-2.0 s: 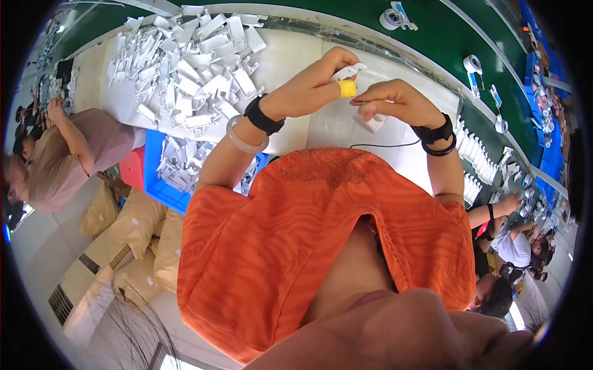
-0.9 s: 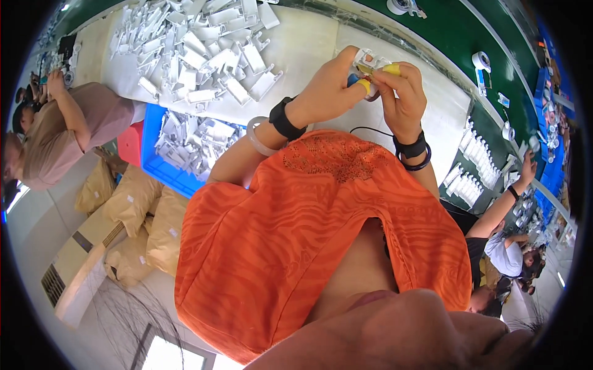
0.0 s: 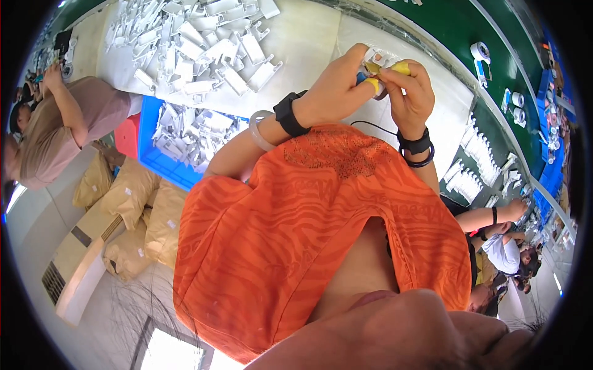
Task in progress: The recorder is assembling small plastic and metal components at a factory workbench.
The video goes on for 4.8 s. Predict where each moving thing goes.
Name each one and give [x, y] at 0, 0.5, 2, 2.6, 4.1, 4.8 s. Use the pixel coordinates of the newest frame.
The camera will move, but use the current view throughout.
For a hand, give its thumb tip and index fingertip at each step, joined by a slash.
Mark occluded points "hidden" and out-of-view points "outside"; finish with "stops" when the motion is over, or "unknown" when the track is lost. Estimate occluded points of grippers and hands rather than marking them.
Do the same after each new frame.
white plastic lamp assembly with blue battery: [372, 71] [373, 74] [382, 76] [354, 53] hidden hidden
white plastic lamp assembly with blue battery: hidden hidden hidden hidden outside [356, 46]
left hand: [373, 83]/[369, 68] [375, 88]/[372, 67] [375, 81]/[384, 68] [347, 41]/[356, 39] [296, 17]/[301, 1] [347, 39]/[357, 26]
right hand: [382, 78]/[382, 70] [383, 79]/[384, 71] [384, 85]/[386, 80] [368, 63]/[373, 52] [324, 2]/[315, 7] [377, 52]/[381, 43]

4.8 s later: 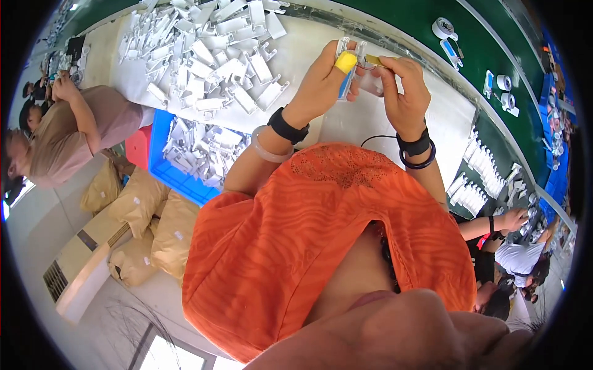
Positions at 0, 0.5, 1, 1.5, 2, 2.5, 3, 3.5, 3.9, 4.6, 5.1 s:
white plastic lamp assembly with blue battery: [356, 68] [361, 70] [358, 68] [357, 66] [348, 44] outside outside outside hidden hidden hidden
white plastic lamp assembly with blue battery: hidden hidden hidden hidden hidden outside [337, 12] [344, 83] [352, 90] [357, 106] [351, 82]
left hand: [349, 61]/[359, 46] [352, 81]/[365, 57] [353, 80]/[365, 55] [358, 79]/[364, 60] [346, 30]/[349, 25] outside [332, 41]/[331, 10] [346, 101]/[357, 83] [339, 90]/[353, 83] [358, 79]/[369, 88] [347, 72]/[357, 63]
right hand: [378, 72]/[381, 63] [373, 82]/[377, 73] [370, 78]/[373, 70] [369, 78]/[370, 70] [366, 40]/[367, 37] outside [349, 1]/[338, 7] [358, 91]/[358, 91] [372, 88]/[365, 82] [366, 108]/[358, 103] [377, 79]/[375, 68]

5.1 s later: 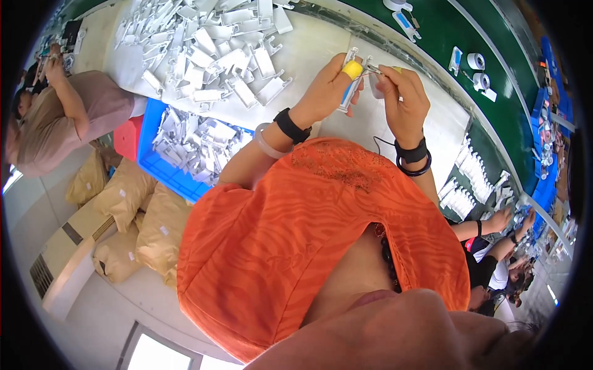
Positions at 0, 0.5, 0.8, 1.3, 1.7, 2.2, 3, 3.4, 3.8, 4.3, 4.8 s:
white plastic lamp assembly with blue battery: [358, 81] [365, 72] [366, 73] [370, 75] [369, 75] [369, 76] [372, 84] [370, 85] [372, 86] [368, 88] [370, 76]
left hand: [352, 72]/[362, 64] [354, 84]/[369, 65] [355, 86]/[371, 66] [360, 89]/[375, 69] [359, 88]/[374, 69] [370, 89]/[379, 67] [370, 95]/[384, 79] [367, 95]/[379, 83] [367, 100]/[378, 84] [366, 99]/[375, 86] [364, 82]/[373, 79]
right hand: [381, 81]/[380, 69] [374, 87]/[377, 78] [374, 89]/[376, 79] [378, 91]/[378, 82] [375, 91]/[377, 82] [376, 91]/[377, 83] [378, 100]/[381, 95] [375, 103]/[378, 94] [374, 103]/[375, 95] [373, 105]/[374, 97] [370, 91]/[373, 86]

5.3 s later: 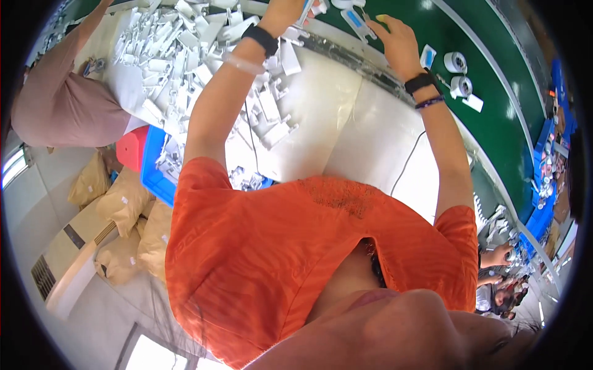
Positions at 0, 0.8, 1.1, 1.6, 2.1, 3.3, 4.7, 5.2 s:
white plastic lamp assembly with blue battery: [310, 9] outside outside hidden hidden hidden hidden hidden
white plastic lamp assembly with blue battery: [353, 16] [333, 11] [358, 89] [367, 151] [362, 148] [377, 170] [362, 129] outside
left hand: outside outside [359, 94]/[362, 56] [356, 142]/[365, 129] [362, 140]/[368, 137] [361, 171]/[384, 155] [357, 119]/[365, 117] outside
right hand: [381, 37]/[369, 23] [352, 25]/[352, 17] [363, 82]/[371, 80] [375, 153]/[375, 156] [383, 149]/[391, 148] [380, 173]/[385, 172] [374, 132]/[378, 126] [383, 36]/[384, 35]

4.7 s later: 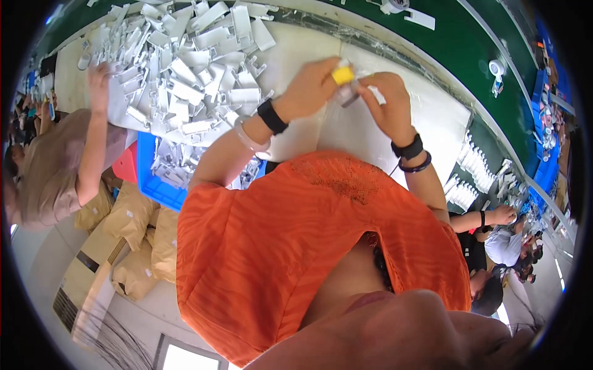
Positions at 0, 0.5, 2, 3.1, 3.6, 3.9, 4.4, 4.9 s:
white plastic lamp assembly with blue battery: [350, 85] outside hidden hidden hidden hidden hidden hidden
white plastic lamp assembly with blue battery: [399, 3] [399, 3] [370, 103] [367, 96] [368, 95] stops
left hand: [344, 77]/[352, 74] outside [363, 103]/[372, 90] [355, 105]/[375, 86] [355, 105]/[373, 91] [358, 107]/[372, 95] [370, 108]/[377, 91] [368, 103]/[376, 90]
right hand: [364, 88]/[368, 82] outside [390, 107]/[395, 101] [375, 108]/[380, 103] stops

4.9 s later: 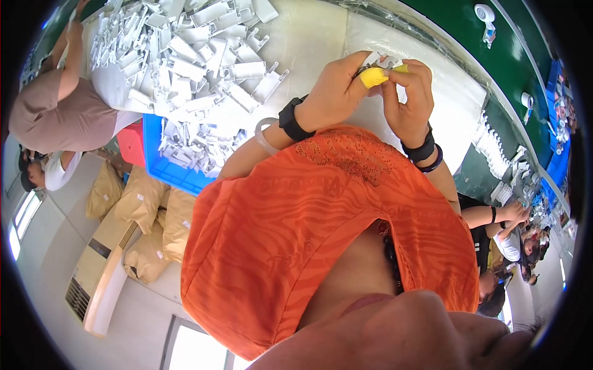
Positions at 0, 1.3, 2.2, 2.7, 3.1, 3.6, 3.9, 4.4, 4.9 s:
white plastic lamp assembly with blue battery: [379, 65] [355, 81] [343, 76] [343, 75] [346, 74] outside outside outside outside
white plastic lamp assembly with blue battery: outside outside outside outside outside outside outside outside [353, 38]
left hand: [375, 72]/[384, 59] [353, 64]/[374, 57] [354, 90]/[362, 56] [358, 87]/[367, 63] [356, 78]/[367, 61] outside outside outside [370, 45]/[373, 46]
right hand: [385, 78]/[387, 73] [376, 78]/[371, 72] [368, 81]/[365, 77] [370, 84]/[365, 78] [370, 82]/[365, 76] outside outside outside [388, 45]/[387, 23]

